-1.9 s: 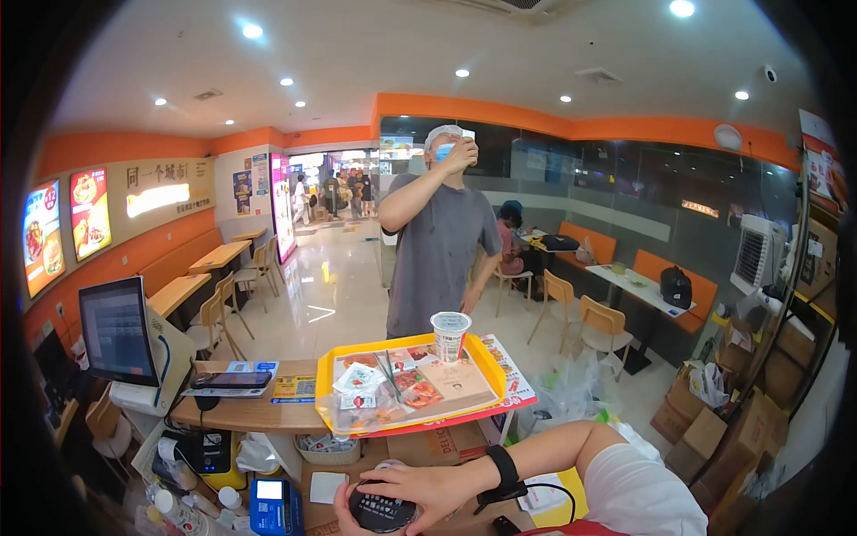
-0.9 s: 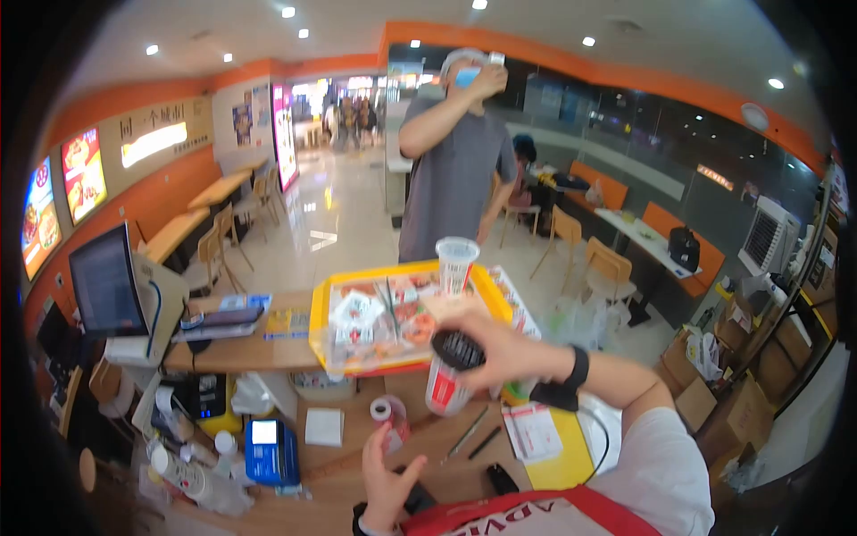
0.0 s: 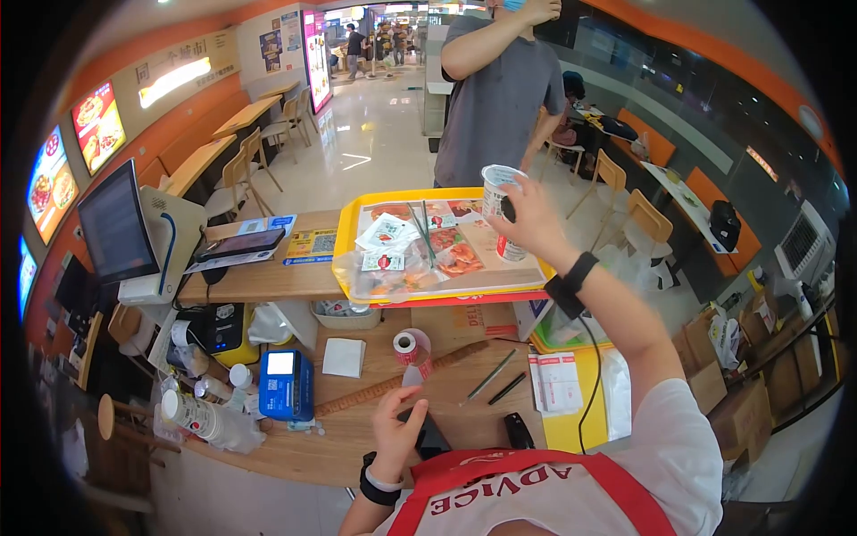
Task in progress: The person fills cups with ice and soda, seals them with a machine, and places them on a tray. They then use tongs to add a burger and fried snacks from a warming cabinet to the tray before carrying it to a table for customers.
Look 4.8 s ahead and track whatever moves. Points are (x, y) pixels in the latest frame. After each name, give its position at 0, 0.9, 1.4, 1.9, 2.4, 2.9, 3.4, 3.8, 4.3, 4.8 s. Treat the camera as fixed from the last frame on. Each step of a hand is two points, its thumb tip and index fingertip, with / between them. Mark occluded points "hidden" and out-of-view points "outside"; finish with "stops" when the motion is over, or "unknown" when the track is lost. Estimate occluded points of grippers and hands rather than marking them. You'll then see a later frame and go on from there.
wrapped green straw: (427, 230) (427, 230) (433, 211) (431, 210) (434, 212) (440, 220) stops
left hand: (424, 402)/(418, 388) (422, 399)/(418, 389) (418, 396)/(417, 385) (415, 396)/(413, 386) (414, 395)/(413, 386) (419, 391)/(418, 381) (468, 395)/(469, 384) (494, 418)/(497, 409) (482, 432)/(483, 424) (485, 430)/(488, 418)
right hand: (491, 224)/(501, 193) (440, 242)/(435, 241) (424, 250)/(416, 251) (435, 250)/(428, 252) (458, 252)/(447, 247) (500, 333)/(502, 345) (584, 477)/(589, 473) (546, 526)/(539, 526) (528, 516)/(520, 514) (520, 467)/(513, 458)

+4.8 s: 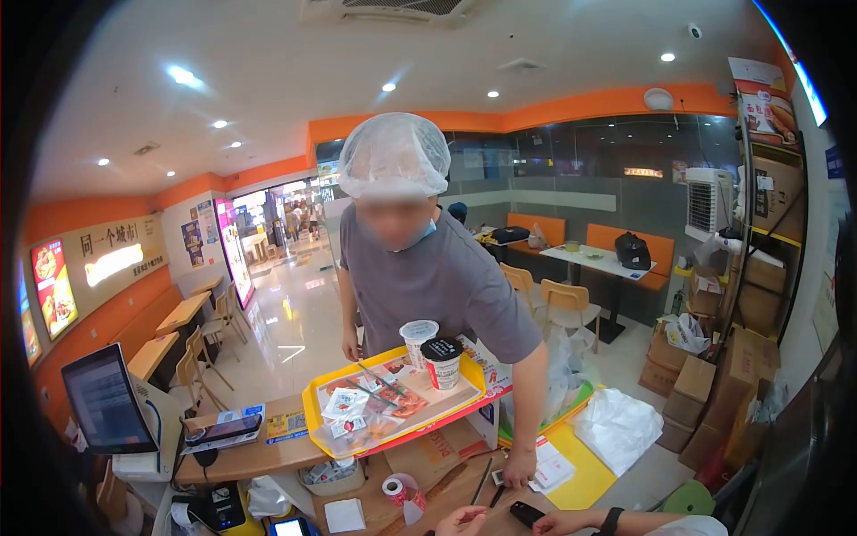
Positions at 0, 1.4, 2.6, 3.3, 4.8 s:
left hand: (483, 514)/(482, 506) (623, 457)/(626, 454) (680, 432)/(681, 432) (787, 399)/(789, 397) unknown
right hand: (536, 531)/(526, 529) (648, 470)/(609, 460) (696, 452)/(664, 439) (797, 388)/(788, 402) unknown

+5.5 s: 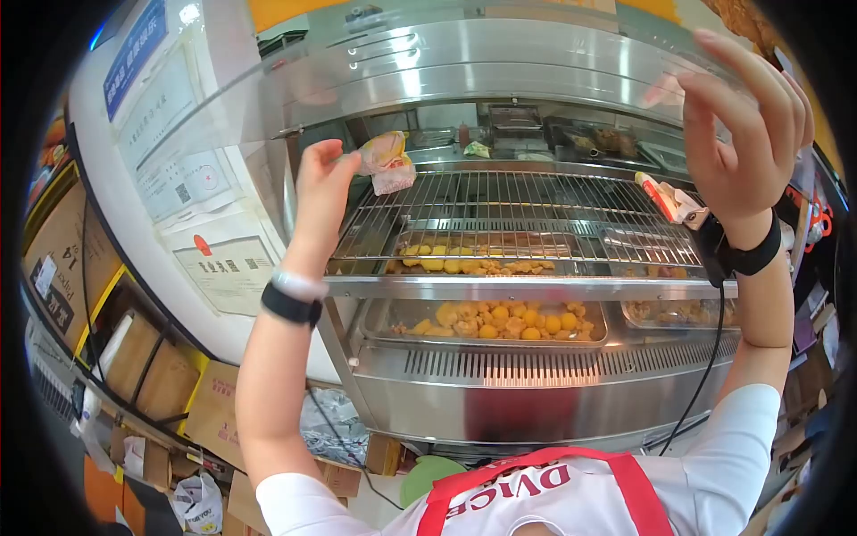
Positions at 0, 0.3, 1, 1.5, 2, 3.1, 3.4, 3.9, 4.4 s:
upper glass door of warming cabinet: (469, 87) (543, 166) (626, 209) (584, 218) (534, 227) (562, 221) (563, 230) (627, 252) (640, 243)
paper-wrapped burger: (382, 150) (382, 150) (382, 154) (391, 151) (540, 167) (597, 256) (594, 242) (601, 264) (575, 317)
paper-wrapped burger: (394, 176) (394, 176) (394, 176) (394, 176) (394, 176) (399, 172) (470, 217) (505, 328) (590, 358)
left hand: (348, 154)/(338, 140) (371, 150)/(360, 131) (402, 142)/(397, 146) (424, 147)/(415, 150) (502, 147)/(515, 145) (383, 154)/(397, 155) (405, 191)/(436, 183) (463, 333)/(473, 303) (529, 328)/(552, 306)
right hand: (694, 86)/(693, 81) (689, 195)/(676, 214) (655, 304)/(660, 302) (629, 258)/(622, 242) (625, 196)/(621, 196) (608, 248)/(603, 211) (618, 237)/(606, 205) (625, 243)/(595, 237) (605, 289)/(578, 284)

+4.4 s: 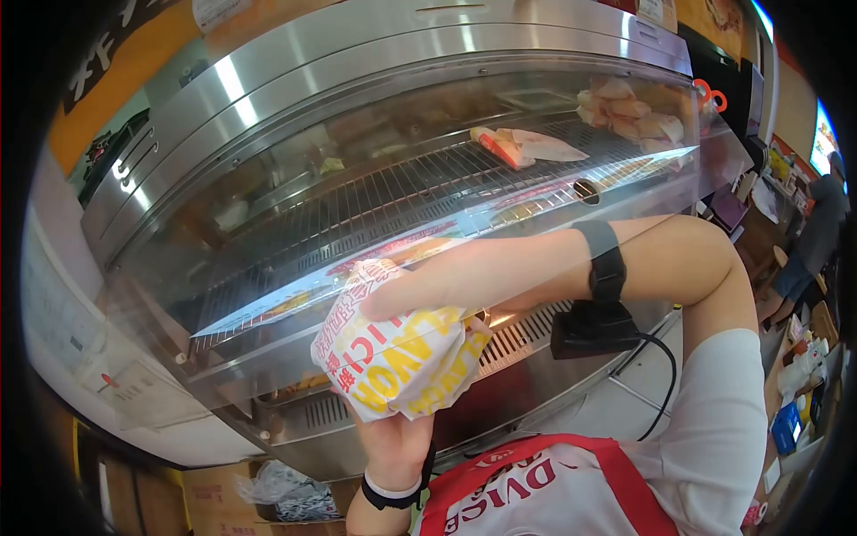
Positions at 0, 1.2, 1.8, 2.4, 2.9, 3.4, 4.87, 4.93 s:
upper glass door of warming cabinet: (415, 234) (416, 218) (404, 216) (422, 186) (422, 186) hidden hidden hidden
paper-wrapped burger: (392, 342) (401, 385) (395, 399) hidden hidden hidden hidden hidden
paper-wrapped burger: (435, 375) (435, 413) (431, 423) hidden hidden hidden (806, 435) (807, 434)
long red and white wrapped roll: (499, 147) (497, 146) (506, 169) (501, 324) (742, 383) hidden hidden hidden
left hand: (339, 377)/(374, 332) (352, 403)/(378, 375) (352, 414)/(376, 387) unknown
right hand: (387, 312)/(374, 307) (512, 165)/(501, 155) (494, 175)/(504, 173) (507, 335)/(482, 268) (739, 363)/(730, 349) unknown

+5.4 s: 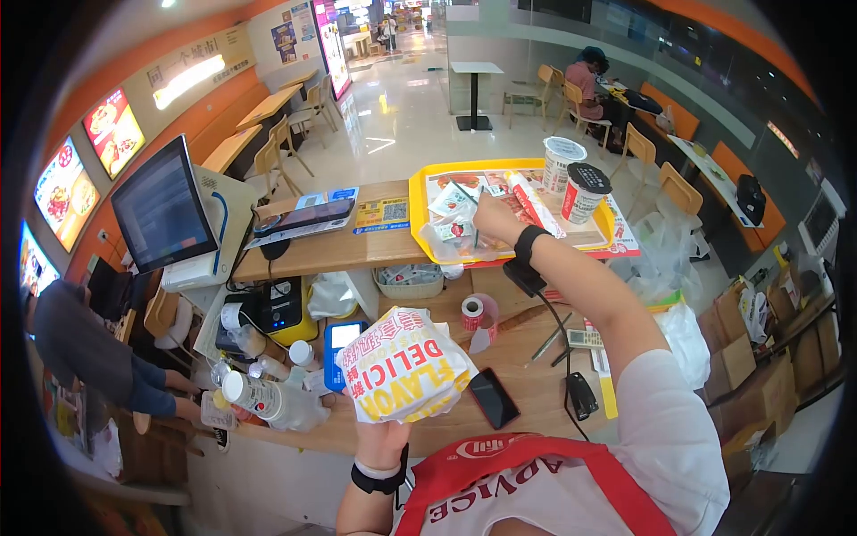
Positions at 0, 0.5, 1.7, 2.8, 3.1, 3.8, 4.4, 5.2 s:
wrapped green straw: (481, 190) (483, 179) (452, 207) stops
wrapped green straw: (467, 194) (479, 179) (444, 207) stops
paper-wrapped burger: (402, 366) hidden (495, 273) (499, 183) stops
paper-wrapped burger: (443, 379) hidden (442, 317) (477, 309) (521, 210) (516, 217) stops
small white and red paper bag: (600, 355) (600, 355) (600, 355) (600, 355) (600, 355) (600, 355) (600, 355) (625, 348)
right hand: (480, 214)/(483, 205) (495, 204)/(498, 181) (510, 247)/(486, 258) (487, 285)/(469, 289) (536, 205)/(529, 205) (529, 234)/(526, 217) (573, 330)/(571, 328) (638, 337)/(641, 337)

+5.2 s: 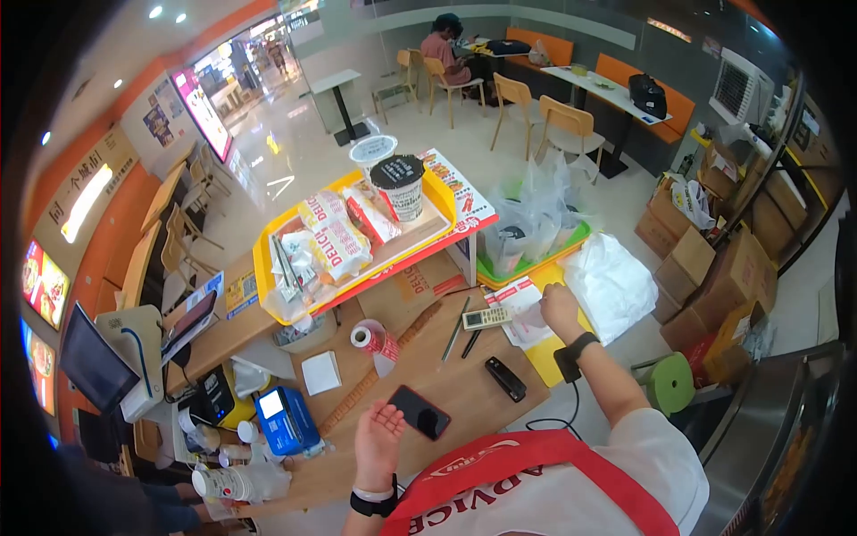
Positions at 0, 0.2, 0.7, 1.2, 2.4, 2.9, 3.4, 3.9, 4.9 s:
small white and red paper bag: (529, 319) (510, 383) (567, 474) (737, 452) (790, 383) (799, 373) (806, 389) (793, 442) (817, 378)
lower glass door of warming cabinet: hidden hidden (773, 503) (773, 503) (789, 467) hidden hidden hidden hidden
left hand: (369, 408)/(382, 404) (436, 405)/(434, 393) (535, 437)/(541, 434) (694, 433)/(697, 420) (752, 398)/(756, 401) (763, 383)/(762, 389) (770, 394)/(768, 399) (774, 438)/(765, 451) (800, 374)/(794, 395)
right hand: (543, 299)/(547, 298) (528, 357)/(528, 351) (578, 448)/(578, 436) (688, 456)/(683, 430) (764, 472)/(773, 474) unknown

